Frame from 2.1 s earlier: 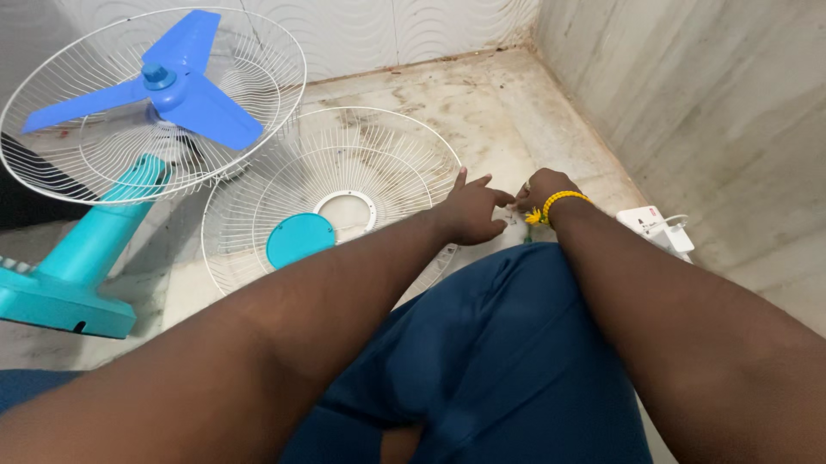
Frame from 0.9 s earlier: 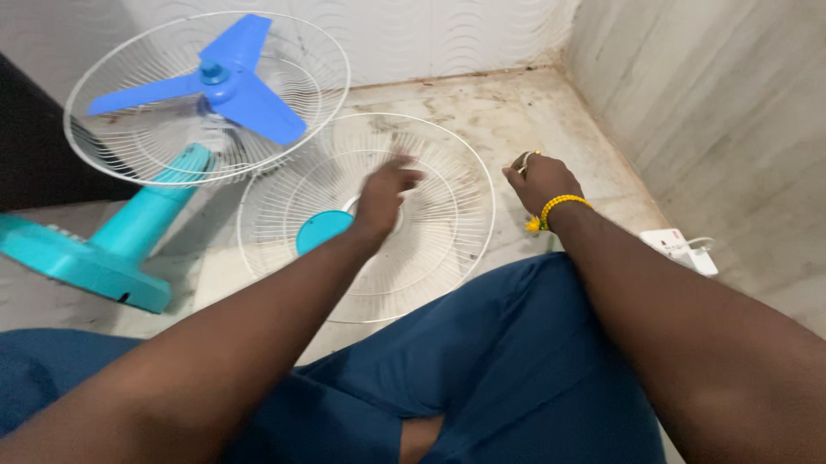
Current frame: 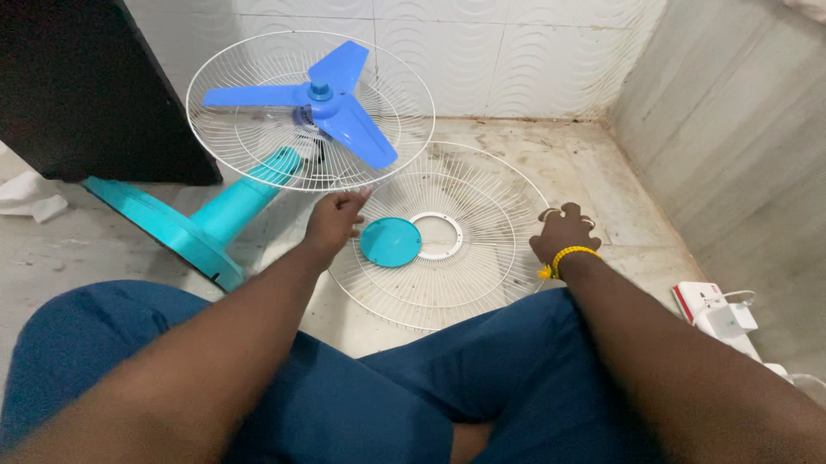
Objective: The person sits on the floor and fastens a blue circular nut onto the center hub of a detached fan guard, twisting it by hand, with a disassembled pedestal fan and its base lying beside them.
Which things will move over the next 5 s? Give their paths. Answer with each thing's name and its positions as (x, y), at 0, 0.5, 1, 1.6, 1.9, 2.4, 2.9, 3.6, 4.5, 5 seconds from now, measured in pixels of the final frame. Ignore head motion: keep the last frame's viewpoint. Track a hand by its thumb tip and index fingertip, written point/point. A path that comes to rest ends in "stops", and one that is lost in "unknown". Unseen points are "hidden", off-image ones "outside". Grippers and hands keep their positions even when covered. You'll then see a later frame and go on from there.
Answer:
white wire fan guard: (435, 236) (435, 236) (435, 236) (435, 236) (435, 236) (435, 236) (435, 236) (435, 236) (451, 230) (527, 191)
teal round hub cap: (390, 242) (390, 242) (390, 242) (390, 242) (390, 242) (390, 242) (394, 243) (395, 246) (398, 224) (377, 224)
left hand: (370, 190)/(364, 200) (348, 177)/(357, 196) (313, 144)/(332, 167) (318, 153)/(333, 171) (344, 183)/(337, 176) (340, 184)/(335, 178) (393, 257)/(391, 230) (403, 278)/(372, 232) (404, 259)/(383, 221) (393, 251)/(350, 193)
right hand: (537, 241)/(543, 217) (521, 250)/(522, 230) (527, 238)/(552, 209) (541, 239)/(576, 210) (532, 246)/(570, 217) (535, 246)/(569, 225) (532, 250)/(563, 220) (550, 242)/(564, 211) (558, 261)/(560, 251) (600, 230)/(595, 235)

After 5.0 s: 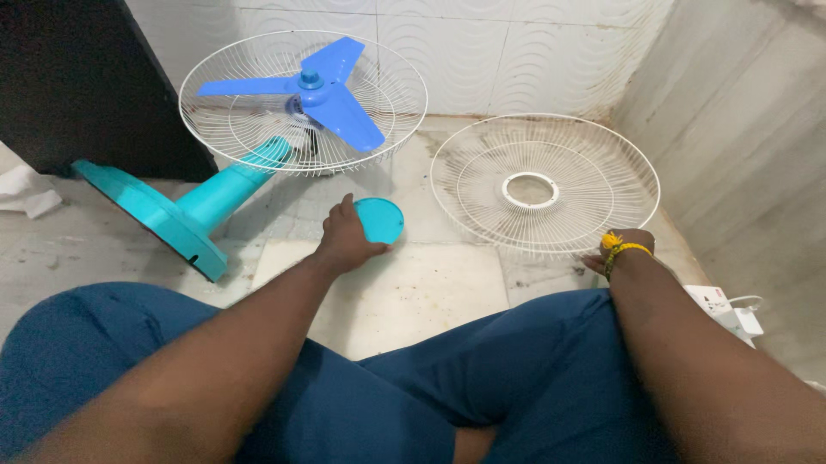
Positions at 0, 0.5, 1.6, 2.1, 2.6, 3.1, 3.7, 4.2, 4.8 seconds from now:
white wire fan guard: (530, 191) (531, 193) (490, 192) (458, 201) (434, 198) (439, 209) (430, 236) stops
teal round hub cap: (376, 222) (414, 259) (435, 237) stops
left hand: (391, 249)/(348, 190) (411, 287)/(390, 217) (384, 204)/(382, 217) (376, 206)/(372, 218) (344, 235)/(323, 229) (321, 236)/(315, 206) (335, 239)/(302, 232) (439, 263)/(427, 250) (437, 267)/(422, 245)
right hand: (599, 230)/(594, 235) (595, 237)/(586, 240) (566, 233)/(553, 242) (533, 240)/(528, 247) (554, 205)/(549, 227) (578, 190)/(539, 207) (535, 233)/(525, 238) (545, 239)/(538, 226) (548, 235)/(542, 221)

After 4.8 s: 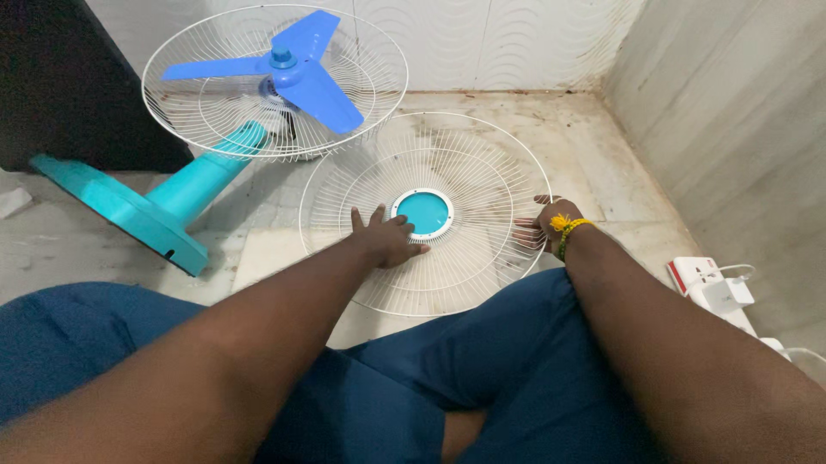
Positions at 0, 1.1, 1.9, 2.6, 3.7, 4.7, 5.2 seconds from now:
white wire fan guard: (422, 213) (413, 192) (419, 208) (413, 194) (416, 204) stops
left hand: (428, 248)/(412, 226) (297, 205)/(294, 181) (310, 207)/(302, 191) (298, 201)/(290, 174) (300, 195)/(303, 185) (297, 204)/(306, 210) (303, 203)/(306, 201)
right hand: (539, 209)/(533, 195) (523, 194)/(522, 219) (540, 207)/(531, 205) (524, 222)/(531, 205) (536, 203)/(526, 204) (534, 214)/(530, 212) (535, 212)/(534, 203)

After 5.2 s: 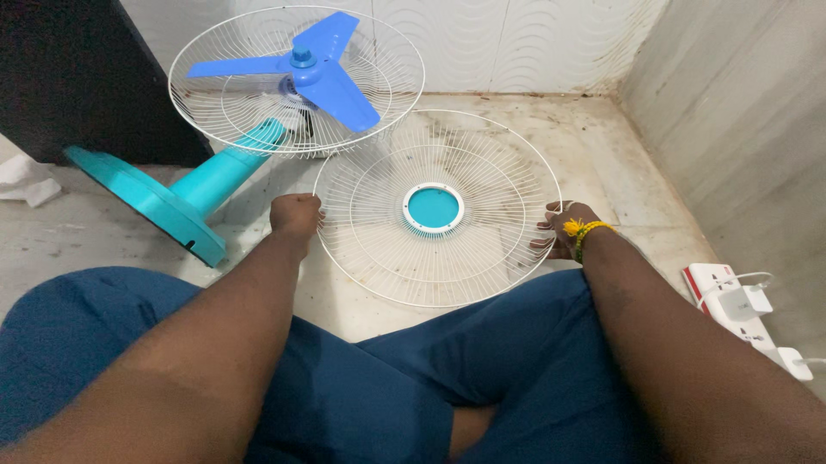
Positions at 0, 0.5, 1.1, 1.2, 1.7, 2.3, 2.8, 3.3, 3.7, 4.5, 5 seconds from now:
left hand: (318, 201)/(321, 200) (317, 208)/(323, 211) (323, 203)/(316, 204) (330, 206)/(310, 184) (452, 240)/(442, 211) (443, 254)/(435, 227) (432, 254)/(432, 231) (431, 253)/(433, 231) (430, 250)/(432, 230) (415, 241)/(395, 201) (417, 253)/(397, 204)
right hand: (549, 216)/(547, 208) (547, 213)/(548, 211) (551, 208)/(552, 199) (551, 209)/(553, 198) (551, 215)/(551, 194) (550, 217)/(547, 194) (542, 213)/(544, 193) (539, 216)/(543, 197) (534, 218)/(543, 202) (544, 200)/(563, 175) (547, 213)/(553, 180)

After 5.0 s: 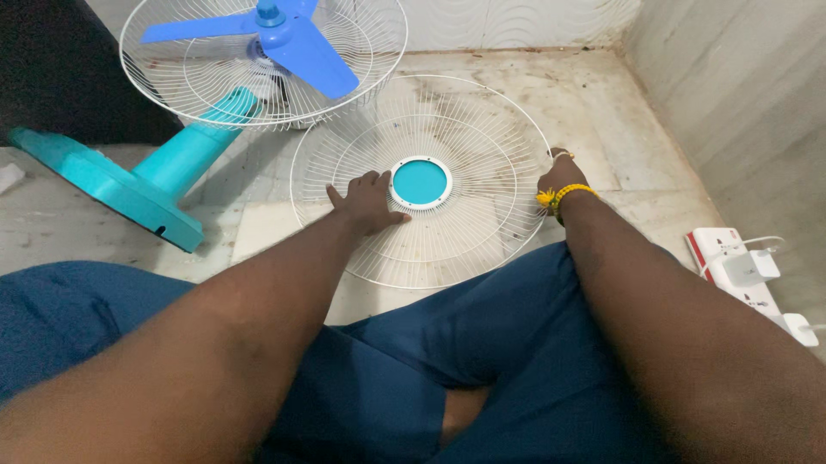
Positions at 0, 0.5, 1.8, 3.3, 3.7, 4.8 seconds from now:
left hand: (408, 223)/(386, 172) (409, 222)/(403, 181) (423, 214)/(429, 194) (424, 218)/(425, 200) (422, 216)/(425, 197) (401, 213)/(385, 167)
right hand: (543, 176)/(550, 140) (530, 184)/(546, 143) (532, 183)/(549, 142) (548, 156)/(540, 175) (530, 172)/(546, 162) (453, 207)/(435, 200)

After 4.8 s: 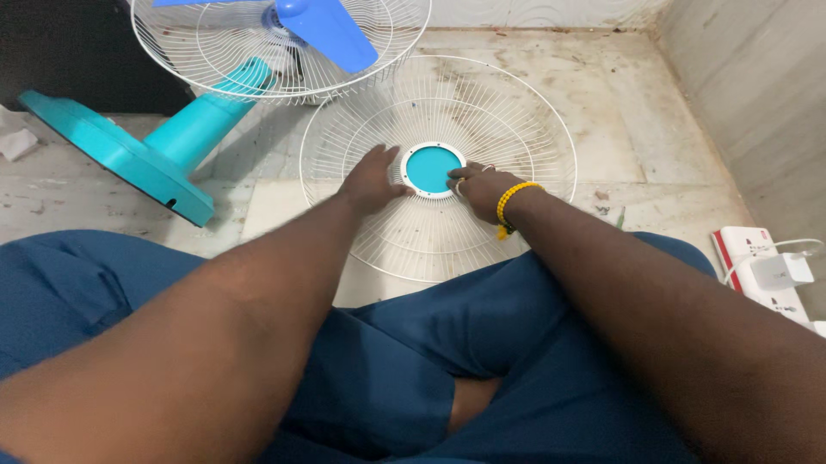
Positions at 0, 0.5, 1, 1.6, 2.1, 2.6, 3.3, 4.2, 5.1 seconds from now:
white wire fan guard: (434, 169) (434, 170) (434, 170) (431, 167) (413, 166) (433, 164) (447, 165) stops
left hand: (413, 196)/(399, 148) (400, 201)/(400, 157) (402, 202)/(415, 171) (405, 196)/(418, 169) (406, 205)/(405, 175) (426, 203)/(422, 170) (443, 202)/(424, 182) (441, 186)/(439, 158) (441, 184)/(441, 156)
right hand: (466, 192)/(448, 184) (479, 198)/(450, 185) (482, 199)/(447, 182) (504, 169)/(468, 146) (469, 215)/(430, 191) (475, 182)/(458, 172) (501, 176)/(488, 153) (569, 156)/(564, 120) (569, 160)/(567, 124)

